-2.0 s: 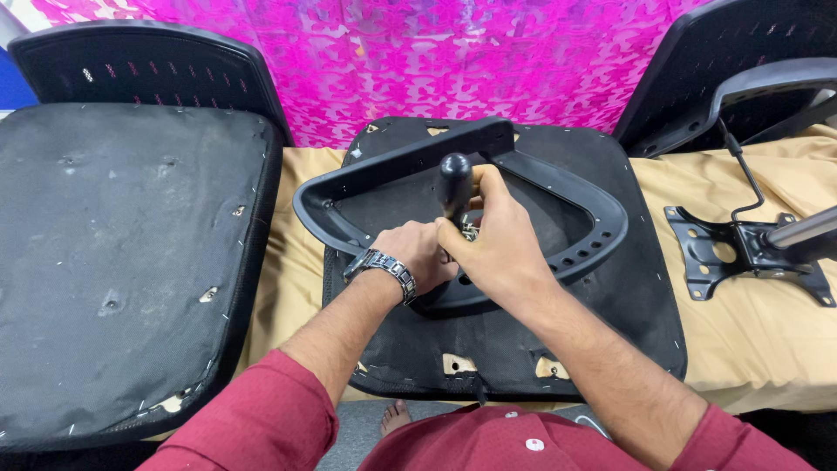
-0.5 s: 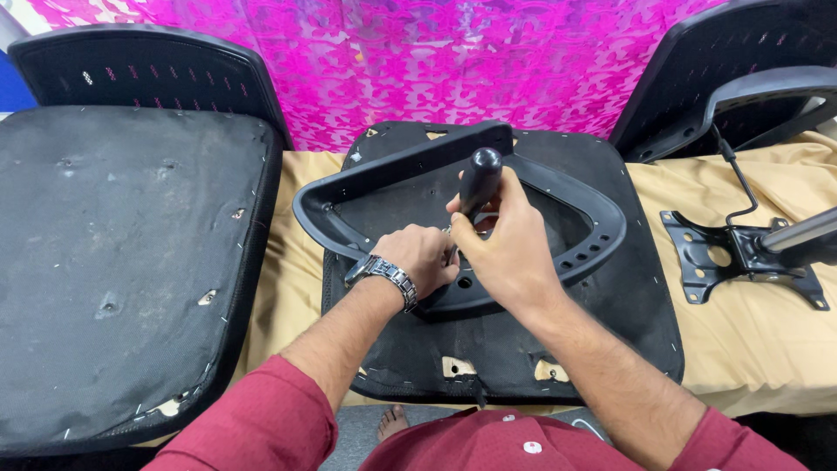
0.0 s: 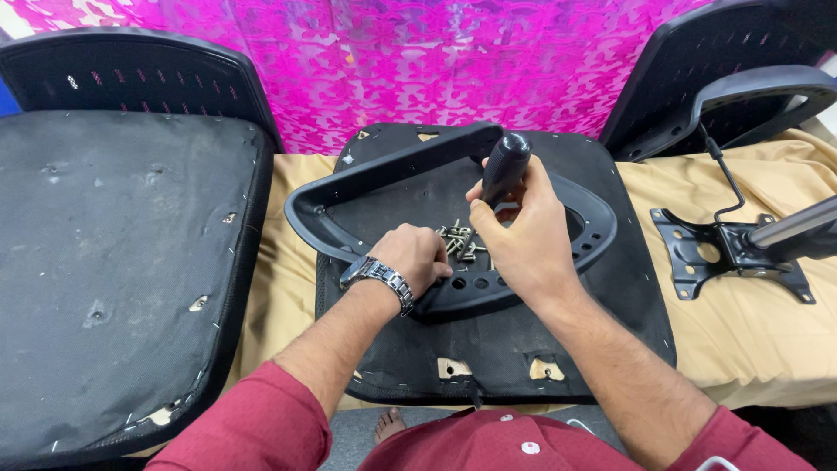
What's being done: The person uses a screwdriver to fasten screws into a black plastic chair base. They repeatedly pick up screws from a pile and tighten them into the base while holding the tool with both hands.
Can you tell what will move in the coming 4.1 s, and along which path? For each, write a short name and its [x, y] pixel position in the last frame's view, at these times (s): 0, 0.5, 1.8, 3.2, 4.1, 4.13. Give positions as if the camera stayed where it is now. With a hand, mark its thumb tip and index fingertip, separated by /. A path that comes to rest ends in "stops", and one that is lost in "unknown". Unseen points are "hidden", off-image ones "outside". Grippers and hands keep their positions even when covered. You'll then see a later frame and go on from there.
black-handled screwdriver: [501, 178] [508, 182] [546, 221] [558, 195] [535, 195] [532, 195]
left hand: [449, 270]/[441, 269] [441, 263]/[439, 263] [427, 247]/[429, 250] [523, 260]/[521, 246] [532, 258]/[522, 255] [533, 259]/[523, 254]
right hand: [476, 203]/[488, 170] [481, 208]/[494, 173] [521, 227]/[547, 199] [544, 214]/[561, 165] [506, 221]/[527, 201] [507, 220]/[531, 200]

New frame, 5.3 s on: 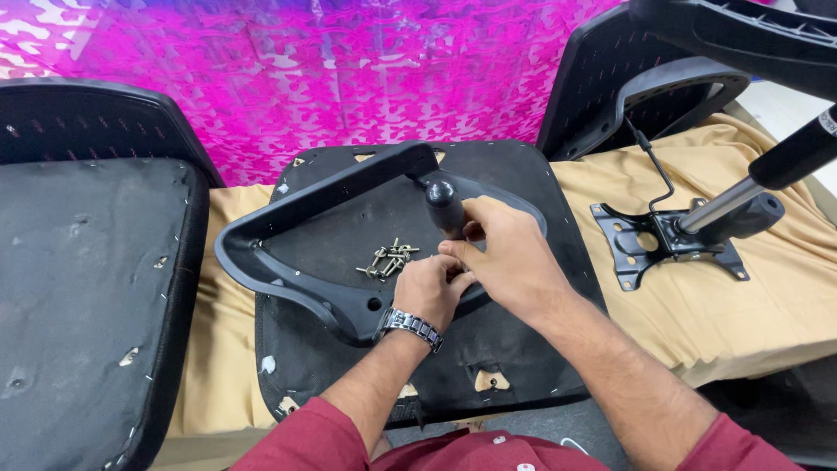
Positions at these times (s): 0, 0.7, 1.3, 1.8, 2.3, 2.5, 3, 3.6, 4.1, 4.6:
black-handled screwdriver: [447, 216] [477, 209] [464, 207] [453, 213] [458, 211] [451, 210] [453, 207] [464, 207] [468, 204] [457, 209]
right hand: [445, 248]/[458, 221] [460, 231]/[466, 201] [451, 238]/[467, 218] [437, 247]/[456, 220] [433, 241]/[460, 221] [436, 239]/[454, 215] [439, 237]/[453, 214] [447, 235]/[449, 196] [449, 230]/[457, 203] [436, 237]/[451, 208]

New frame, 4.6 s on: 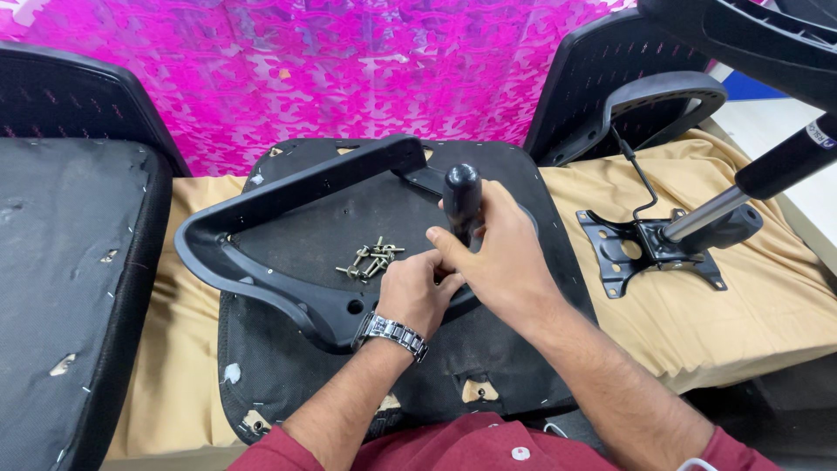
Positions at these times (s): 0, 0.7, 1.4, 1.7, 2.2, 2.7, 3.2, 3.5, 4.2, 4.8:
black-handled screwdriver: [462, 207] [458, 202] [466, 205] [465, 196] [466, 191] [471, 198] [461, 197] [463, 198] stops
right hand: [438, 235]/[455, 206] [445, 230]/[461, 202] [431, 229]/[460, 200] [448, 223]/[460, 190] [446, 215]/[454, 193] [450, 223]/[452, 189] [442, 227]/[449, 197] stops

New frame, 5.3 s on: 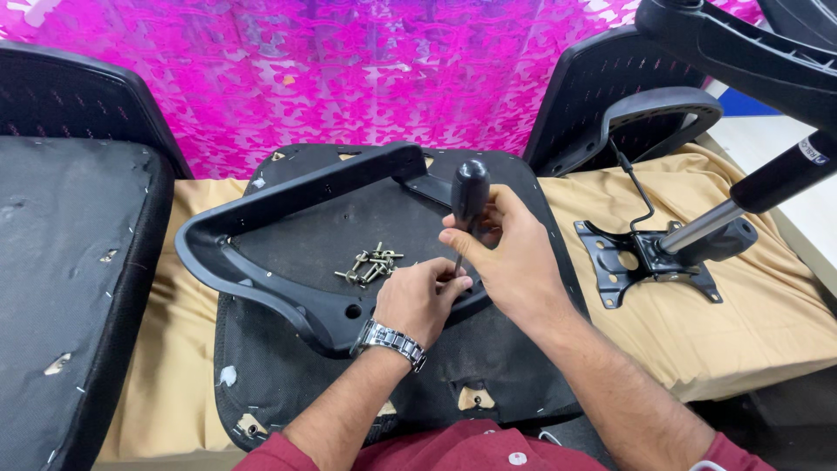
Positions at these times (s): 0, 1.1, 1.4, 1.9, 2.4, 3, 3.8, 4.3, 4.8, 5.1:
black-handled screwdriver: [468, 204] [484, 203] [465, 202] [473, 200] [482, 198] [476, 200] [479, 209] [479, 201] [491, 206] [495, 200]
right hand: [445, 235]/[461, 213] [462, 232]/[464, 197] [450, 232]/[464, 207] [454, 228]/[464, 205] [465, 230]/[467, 193] [449, 235]/[459, 212] [444, 240]/[459, 226] [452, 234]/[463, 217] [456, 232]/[471, 214] [476, 232]/[480, 191]

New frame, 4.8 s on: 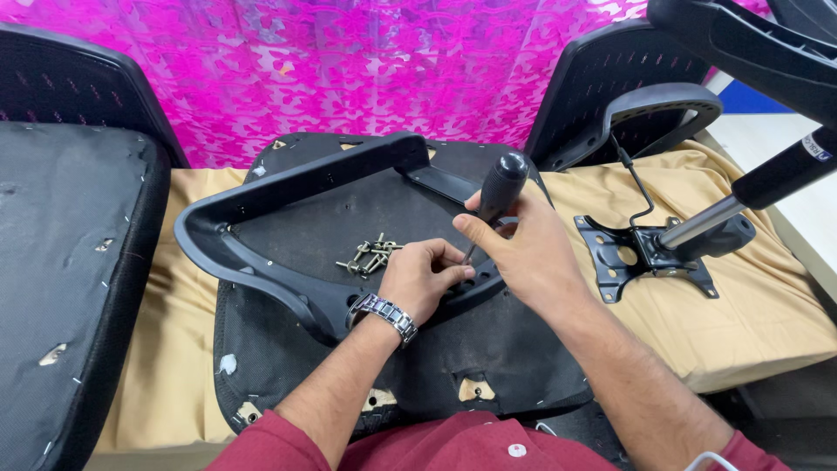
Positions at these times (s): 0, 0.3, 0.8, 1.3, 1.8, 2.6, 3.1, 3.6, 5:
right hand: [460, 222]/[475, 205] [481, 223]/[486, 181] [478, 218]/[481, 180] [468, 229]/[480, 196] [464, 229]/[476, 206] [469, 221]/[484, 190] [467, 222]/[478, 192] [459, 232]/[473, 209] [462, 222]/[466, 201]

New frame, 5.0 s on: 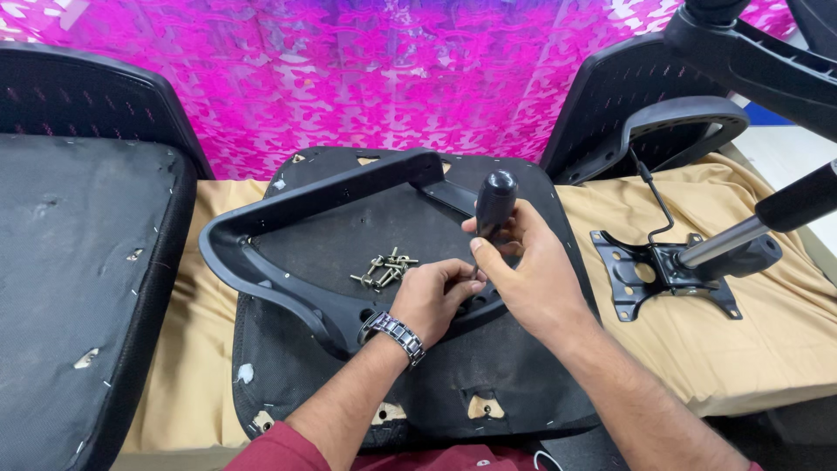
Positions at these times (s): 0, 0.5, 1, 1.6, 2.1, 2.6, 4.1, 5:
right hand: [472, 240]/[477, 218] [470, 249]/[480, 230] [474, 243]/[481, 225] [472, 246]/[484, 216] [474, 249]/[486, 223] [474, 233]/[487, 203] [473, 242]/[484, 215] [471, 239]/[483, 209]

